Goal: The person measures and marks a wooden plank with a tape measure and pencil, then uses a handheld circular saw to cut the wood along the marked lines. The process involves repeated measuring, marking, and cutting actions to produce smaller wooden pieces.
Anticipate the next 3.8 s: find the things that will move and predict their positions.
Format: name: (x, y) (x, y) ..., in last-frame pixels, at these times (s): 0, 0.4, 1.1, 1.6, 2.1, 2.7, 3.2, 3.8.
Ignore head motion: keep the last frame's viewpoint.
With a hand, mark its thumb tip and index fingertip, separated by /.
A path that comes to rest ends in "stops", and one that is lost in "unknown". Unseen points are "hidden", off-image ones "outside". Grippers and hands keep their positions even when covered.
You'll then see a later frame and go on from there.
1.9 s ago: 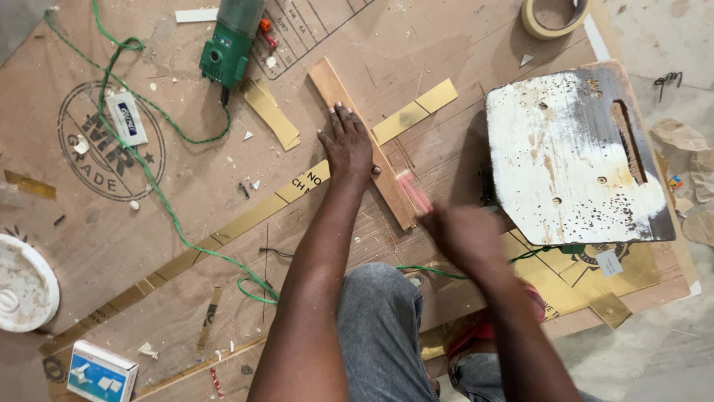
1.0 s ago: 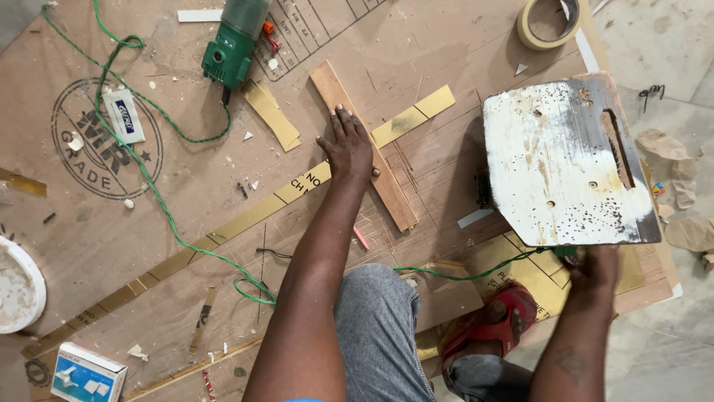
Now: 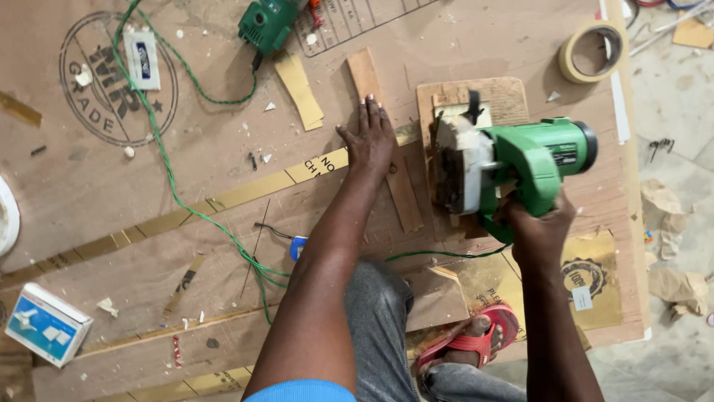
green circular saw with white base plate: (496, 162) (457, 158) (441, 158) (425, 164) (422, 158) (416, 139) (409, 120) (599, 128)
wooden plank: (385, 141) (381, 140) (381, 137) (376, 124) (378, 126) (382, 134) (374, 132) (378, 138)
left hand: (389, 162)/(378, 107) (373, 138)/(376, 103) (377, 141)/(377, 106) (379, 136)/(377, 103) (374, 135)/(373, 101) (387, 144)/(388, 104) (382, 153)/(379, 106) (385, 173)/(371, 99)
right hand: (514, 200)/(520, 180) (465, 204)/(472, 187) (452, 207)/(455, 191) (449, 206)/(453, 200) (446, 201)/(449, 198) (441, 178)/(445, 172) (435, 152)/(441, 131) (627, 197)/(620, 193)

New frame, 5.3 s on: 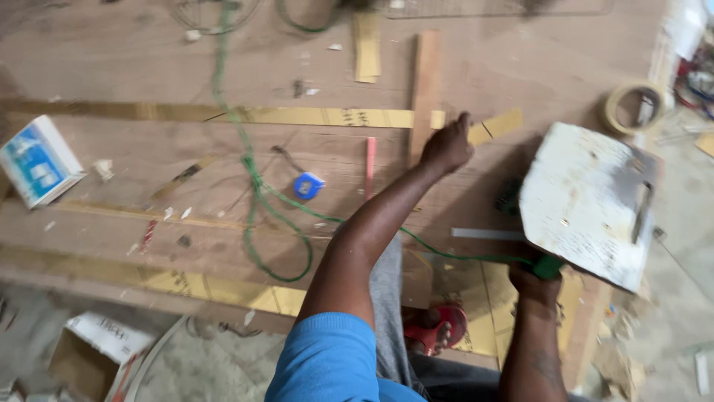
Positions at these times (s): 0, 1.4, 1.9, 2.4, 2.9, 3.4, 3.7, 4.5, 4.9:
green circular saw with white base plate: (586, 204) (623, 210) stops
wooden plank: (424, 112) (453, 110) (460, 122) (456, 114) stops
roll of masking tape: (633, 108) (633, 108) (633, 108) (633, 108) (596, 87) hidden hidden outside outside
blue tape measure: (308, 185) (308, 185) (308, 185) (308, 185) (308, 185) (308, 185) (332, 184) (313, 177) (318, 165)
left hand: (466, 141)/(463, 119) (453, 202)/(480, 147) (459, 204)/(483, 148) (579, 108)/(597, 106) (566, 96)/(568, 97) (259, 69)/(226, 33) (351, 224)/(352, 175) (349, 213)/(357, 170) (325, 190)/(351, 168)
right hand: (552, 246)/(551, 237) (555, 257)/(541, 254) (581, 264)/(617, 266) (600, 267)/(593, 275) (584, 250)/(580, 256) (570, 223)/(572, 233) (571, 223)/(573, 233) (584, 246)/(588, 259) (562, 307)/(574, 320)

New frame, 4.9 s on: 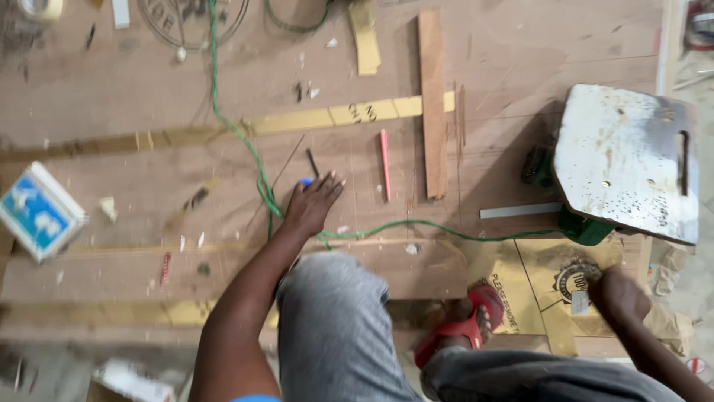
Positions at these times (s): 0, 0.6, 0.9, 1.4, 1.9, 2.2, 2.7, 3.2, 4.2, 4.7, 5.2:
pink pencil: (386, 165) (386, 165) (386, 165) (386, 165) (388, 157) (419, 165) (439, 162) (464, 162) (431, 188) (432, 189) (439, 190)
wooden plank: (433, 105) (430, 96) (475, 103) (484, 133) stops
long gold laminate strip: (229, 132) (229, 132) (229, 132) (229, 132) (229, 132) (229, 132) (229, 132) (229, 132) (229, 132) (229, 132) (269, 122)
blue tape measure: (306, 185) (294, 193) (307, 188) (375, 192) (349, 156) (339, 149) (386, 185) (356, 159) (356, 105) (358, 104) (359, 114)
left hand: (318, 209)/(341, 181) (309, 205)/(301, 173) (321, 185)/(316, 172) (387, 158)/(397, 173) (371, 167)/(352, 148) (358, 156)/(346, 147) (395, 199)/(401, 169) (373, 169)/(370, 161) (365, 104)/(364, 102) (369, 103)/(367, 102) (373, 115)/(370, 112)
right hand: (578, 282)/(593, 293) (421, 173)/(449, 159) (447, 181)/(476, 175) (387, 194)/(393, 178) (390, 182)/(404, 173) (412, 190)/(421, 187) (425, 195)/(428, 182) (444, 183)/(440, 188) (430, 206)/(438, 215) (430, 206)/(437, 215) (434, 211)/(435, 212)

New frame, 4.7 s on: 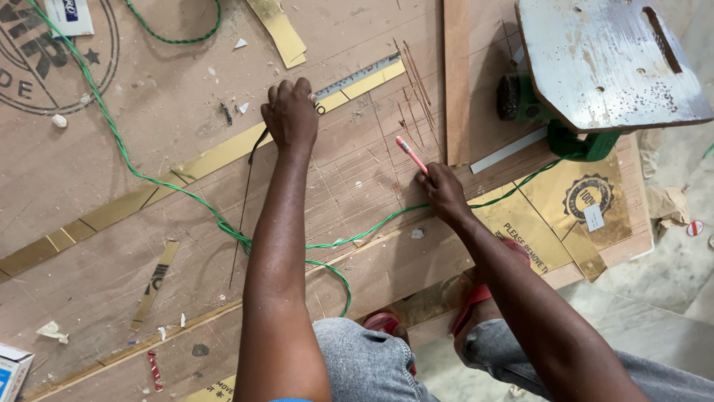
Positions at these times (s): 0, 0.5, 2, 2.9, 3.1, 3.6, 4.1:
pink pencil: (414, 157) (421, 158) (486, 146) (492, 103) (494, 123) (494, 138) (487, 134)
long gold laminate strip: (206, 163) (210, 164) (276, 165) (252, 180) stops
blue tape measure: (303, 103) (310, 113) (388, 135) (315, 145) stops
left hand: (311, 96)/(307, 95) (320, 106)/(315, 104) (396, 107)/(392, 102) (325, 142)/(320, 142) stops
right hand: (420, 175)/(429, 180) (425, 178)/(427, 179) (448, 167)/(449, 165) (454, 116)/(449, 125) (460, 142)/(449, 149) (463, 159)/(449, 164) (465, 157)/(448, 164)

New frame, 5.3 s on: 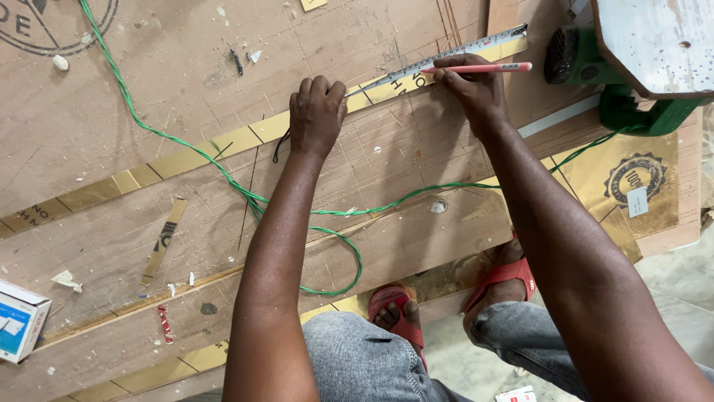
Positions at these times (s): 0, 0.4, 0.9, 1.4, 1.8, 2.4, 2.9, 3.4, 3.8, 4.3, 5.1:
pink pencil: (477, 68) (473, 69) (485, 67) (485, 84) (470, 90) (514, 50) (482, 61) (474, 75) (462, 78) stops
wooden plank: (502, 28) (502, 28) (502, 28) (502, 28) (502, 28) (522, 24) (511, 25) (508, 41) stops
long gold laminate strip: (266, 130) (266, 131) (268, 131) (258, 136) (240, 146) (262, 130) (249, 134) (246, 136) (247, 135) (256, 130) (254, 132)
blue tape measure: (330, 105) (330, 105) (332, 105) (318, 111) (299, 122) (321, 120) (295, 112) (268, 123) (281, 117) (314, 101) (309, 104)
left hand: (345, 104)/(339, 93) (344, 103)/(337, 95) (344, 103)/(340, 96) (331, 108)/(324, 103) (313, 121)/(305, 114) (326, 94)/(319, 95) (295, 110)/(294, 105) (267, 121)/(270, 116) (277, 111)/(282, 109) (308, 96)/(313, 93) (309, 99)/(311, 98)
right hand: (439, 72)/(440, 62) (434, 72)/(436, 64) (450, 64)/(449, 55) (478, 80)/(490, 52) (451, 101)/(484, 56) (517, 53)/(534, 15) (487, 61)/(495, 19) (478, 73)/(478, 46) (453, 96)/(479, 52) (451, 101)/(470, 58) (452, 97)/(473, 58)

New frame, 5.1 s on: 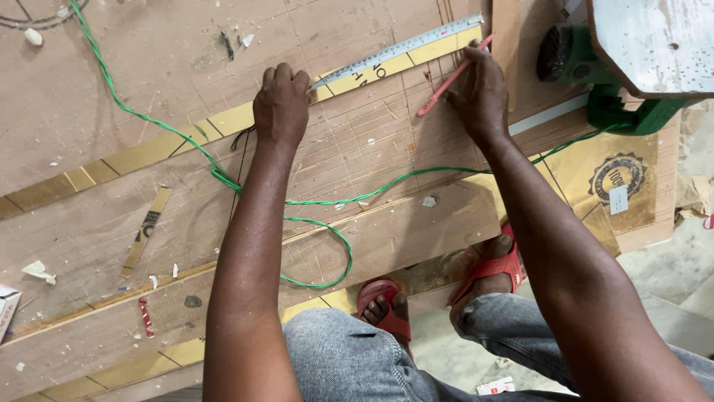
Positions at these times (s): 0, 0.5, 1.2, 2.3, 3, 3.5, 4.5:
pink pencil: (455, 76) (498, 57) (428, 57) stops
right hand: (445, 92)/(467, 53) (462, 58)/(456, 57) (399, 64)/(396, 59) (399, 64)/(395, 59) (399, 64)/(396, 58) (405, 66)/(400, 62) (399, 64)/(395, 58)

